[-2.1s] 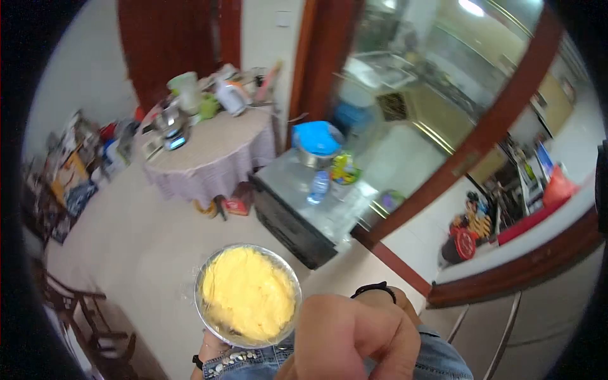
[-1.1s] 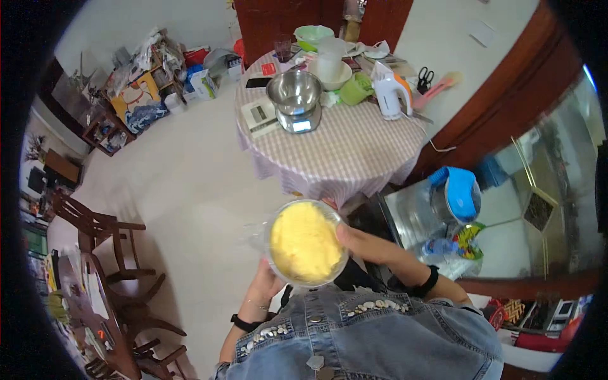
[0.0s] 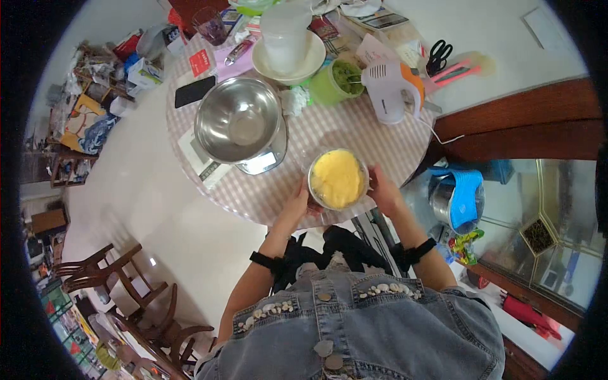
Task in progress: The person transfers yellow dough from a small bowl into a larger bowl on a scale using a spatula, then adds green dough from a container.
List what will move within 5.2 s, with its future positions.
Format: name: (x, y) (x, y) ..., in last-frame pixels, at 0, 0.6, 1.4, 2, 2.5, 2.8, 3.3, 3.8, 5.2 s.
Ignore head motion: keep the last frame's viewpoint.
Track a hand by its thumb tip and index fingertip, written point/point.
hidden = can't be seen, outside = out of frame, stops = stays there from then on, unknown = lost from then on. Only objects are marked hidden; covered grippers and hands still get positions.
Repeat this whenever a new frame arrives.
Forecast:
small steel bowl of yellow dough: (337, 179) (352, 177) stops
clear plastic wrap: (328, 185) (340, 197) (340, 141) (340, 147) stops
silicone spatula with pink handle: (456, 73) (456, 73) (456, 73) (456, 73) (456, 73) (458, 73) (473, 101) (247, 179) (412, 202)
crumpled white tissue: (294, 101) (294, 101) (294, 101) (294, 101) (294, 101) (294, 101) (294, 101) (298, 103) (405, 153)
lump of yellow dough: (336, 178) (352, 176) stops
left hand: (309, 180)/(315, 181) (332, 207)/(331, 201) (291, 150)/(296, 141) (289, 182)/(298, 178) (295, 207)/(295, 202) (301, 200)/(302, 194) (338, 190)/(333, 168) (269, 215)/(274, 196) (397, 221)/(399, 225)
right hand: (374, 166)/(362, 168) (373, 192)/(372, 194) (387, 122)/(384, 126) (436, 121)/(431, 118) (455, 80)/(455, 88) (452, 73)/(455, 80) (456, 112)/(452, 108) (309, 133)/(307, 124) (429, 175)/(430, 163)

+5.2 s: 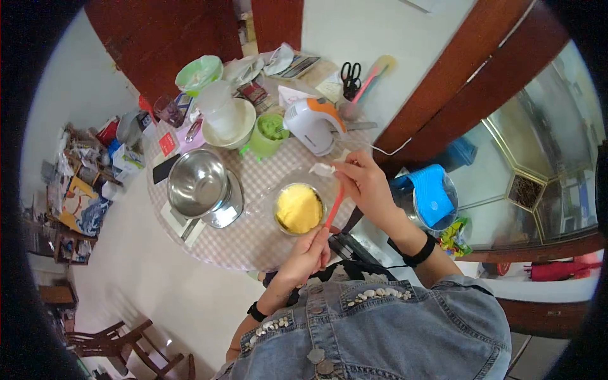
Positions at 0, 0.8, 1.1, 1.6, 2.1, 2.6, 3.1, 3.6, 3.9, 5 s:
silicone spatula with pink handle: (334, 206) (336, 197) (338, 196) (327, 177) (315, 183) (315, 193) (298, 194) (310, 182) (337, 159) (326, 206)
crumpled white tissue: (323, 170) (370, 185) (343, 141) (299, 203) (330, 123) (325, 141) (327, 152) (321, 160) (318, 166) (318, 166)
left hand: (327, 228)/(339, 234) (325, 219)/(344, 227) (328, 217)/(345, 228) (319, 216)/(322, 211) (307, 221)/(308, 209) (306, 229)/(307, 218) (295, 232)/(297, 221) (309, 223)/(312, 211) (257, 227)/(250, 220) (273, 212)/(274, 206)
right hand: (341, 179)/(336, 168) (361, 177)/(366, 171) (360, 154)/(366, 151) (325, 210)/(322, 202) (345, 139)/(348, 133) (338, 150)/(339, 146) (338, 160)/(339, 154) (307, 210)/(298, 204) (351, 179)/(349, 175) (341, 208)/(345, 206)

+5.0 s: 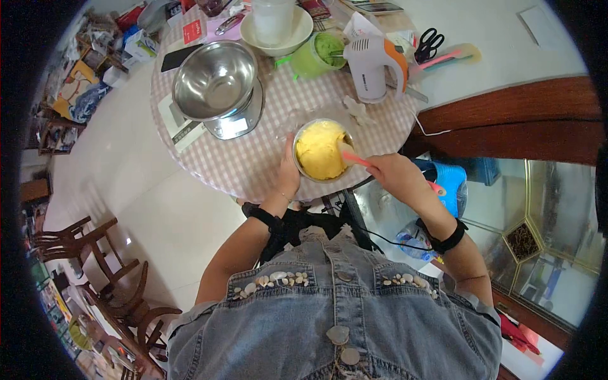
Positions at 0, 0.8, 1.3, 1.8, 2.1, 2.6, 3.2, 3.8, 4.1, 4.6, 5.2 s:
small steel bowl of yellow dough: (322, 150) (301, 166) (267, 166) (170, 149) (141, 127) (123, 84) (119, 68) (106, 82) (108, 86) (119, 84) (120, 81)
clear plastic wrap: (298, 123) (264, 136) (218, 160) (123, 167) (99, 150) (91, 98) (89, 76) (76, 99) (77, 97) (86, 96) (87, 88)
silicone spatula with pink handle: (359, 160) (333, 163) (310, 170) (213, 178) (181, 155) (180, 119) (195, 116) (217, 110) (218, 100) (179, 98) (165, 69)
lump of yellow dough: (321, 150) (300, 166) (266, 168) (179, 152) (157, 124) (168, 83) (189, 80) (209, 75) (211, 85) stops
left hand: (290, 140)/(292, 134) (275, 155)/(290, 162) (228, 165)/(250, 155) (143, 170)/(164, 157) (131, 146)/(131, 140) (127, 89)/(118, 84) (127, 71)/(112, 65) (90, 92)/(100, 89) (90, 98)/(104, 91) (102, 89)/(114, 85) (115, 84)/(111, 80)
right hand: (373, 169)/(377, 168) (348, 169)/(345, 161) (333, 179)/(328, 172) (224, 181)/(222, 181) (191, 161)/(190, 158) (185, 127)/(185, 123) (193, 132)/(200, 121) (223, 99)/(213, 106) (231, 100)/(213, 99) (195, 118)/(195, 105) (187, 96)/(181, 65)

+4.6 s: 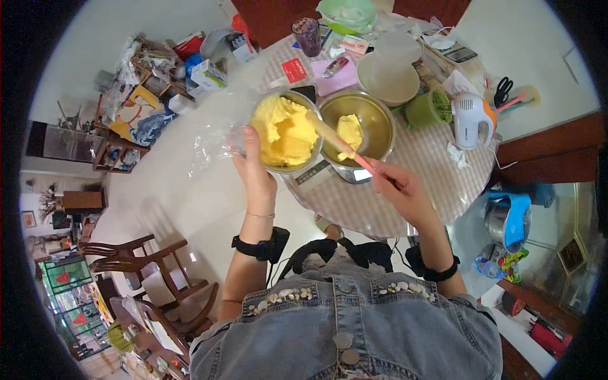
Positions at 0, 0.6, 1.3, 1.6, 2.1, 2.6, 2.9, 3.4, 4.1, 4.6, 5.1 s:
small steel bowl of yellow dough: (286, 132) (293, 131) (288, 136) (288, 142) (305, 125) (307, 114) (297, 105) (284, 104) (258, 126) (257, 132) (261, 132)
clear plastic wrap: (220, 133) (225, 126) (220, 108) (231, 124) (246, 108) (246, 93) (235, 87) (223, 89) (223, 118) stops
silicone spatula with pink handle: (353, 155) (346, 127) (325, 159) (318, 183) (337, 172) (357, 166) (365, 167) (380, 147) (377, 157) (376, 153) (378, 151)
left hand: (248, 130)/(244, 124) (268, 128)/(247, 119) (259, 136)/(235, 115) (249, 146)/(256, 133) (267, 126)/(266, 118) (290, 120)/(259, 103) (283, 112)/(249, 94) (244, 102)/(241, 95) (215, 137)/(242, 120) stops
right hand: (378, 177)/(369, 164) (375, 159)/(366, 128) (352, 174)/(340, 158) (332, 201)/(327, 187) (345, 196)/(342, 180) (364, 192)/(361, 176) (374, 192)/(370, 177) (388, 171)/(376, 167) (389, 165)/(388, 170) (392, 167)/(388, 173) (393, 160)/(380, 169)

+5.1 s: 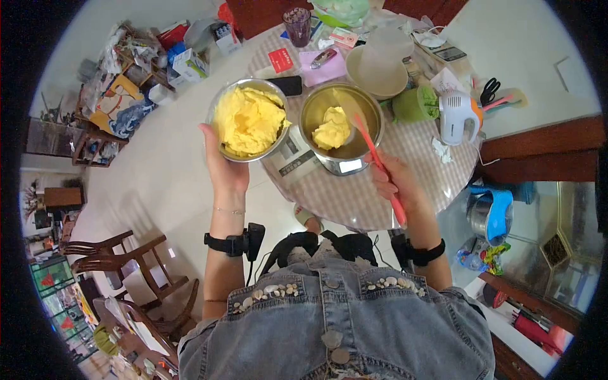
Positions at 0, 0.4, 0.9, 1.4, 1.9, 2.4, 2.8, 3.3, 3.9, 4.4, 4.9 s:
small steel bowl of yellow dough: (249, 120) (261, 127) (279, 135) (286, 130) (294, 114) (295, 117) (292, 116) (283, 116) (266, 127) (266, 157) (264, 160)
clear plastic wrap: (211, 106) (212, 131) (223, 120) (231, 95) (236, 90) (239, 94) (237, 93) (234, 104) (218, 131) (232, 154) (232, 153)
silicone spatula with pink handle: (369, 142) (342, 152) (328, 123) (316, 123) (312, 157) (311, 167) (319, 164) (335, 161) (380, 131) (365, 139) (365, 135)
left hand: (202, 126)/(230, 111) (214, 127)/(238, 116) (237, 127)/(255, 121) (257, 114)/(258, 97) (255, 107)/(258, 93) (251, 115)/(264, 108) (247, 115)/(262, 107) (236, 112)/(262, 106) (222, 126)/(245, 117) (234, 158)/(247, 152) (232, 154)/(256, 149)
right hand: (384, 152)/(370, 160) (374, 177)/(366, 160) (364, 145)/(351, 121) (350, 129)/(332, 117) (328, 174)/(320, 157) (321, 178)/(311, 169) (328, 177)/(318, 165) (345, 180)/(339, 163) (387, 153)/(390, 139) (374, 155)/(375, 145) (377, 154)/(378, 144)

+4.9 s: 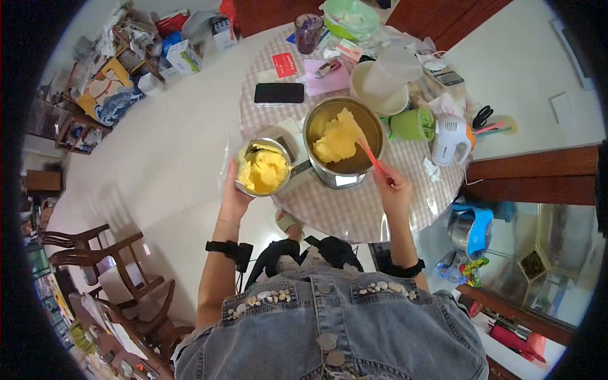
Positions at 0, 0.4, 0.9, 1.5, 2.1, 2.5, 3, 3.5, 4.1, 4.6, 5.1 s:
small steel bowl of yellow dough: (262, 167) (263, 168) (264, 156) (291, 134) (314, 112) (304, 113) (269, 114) (280, 115) (284, 113) (290, 113) (301, 110)
clear plastic wrap: (230, 157) (231, 162) (210, 145) (223, 101) (247, 93) (237, 96) (211, 113) (217, 115) (220, 109) (223, 105) (231, 100)
silicone spatula with pink handle: (369, 152) (379, 146) (331, 163) (336, 153) (337, 165) (343, 166) (384, 153) (374, 159) (375, 161) (377, 155) (378, 148)
left hand: (230, 159)/(254, 155) (238, 159)/(253, 156) (232, 145)/(244, 141) (271, 120)/(247, 102) (279, 107)/(265, 101) (261, 108)/(269, 103) (229, 111)/(241, 103) (235, 108)/(255, 101) (238, 104)/(256, 98) (248, 105)/(259, 100) (270, 100)/(255, 94)
right hand: (379, 172)/(380, 162) (385, 168)/(386, 157) (356, 179)/(354, 169) (360, 166)/(353, 152) (354, 180)/(342, 174) (361, 183)/(346, 176) (393, 175)/(392, 164) (385, 178)/(386, 170) (385, 178)/(387, 172) (386, 176)/(388, 168) (388, 171)/(387, 164)

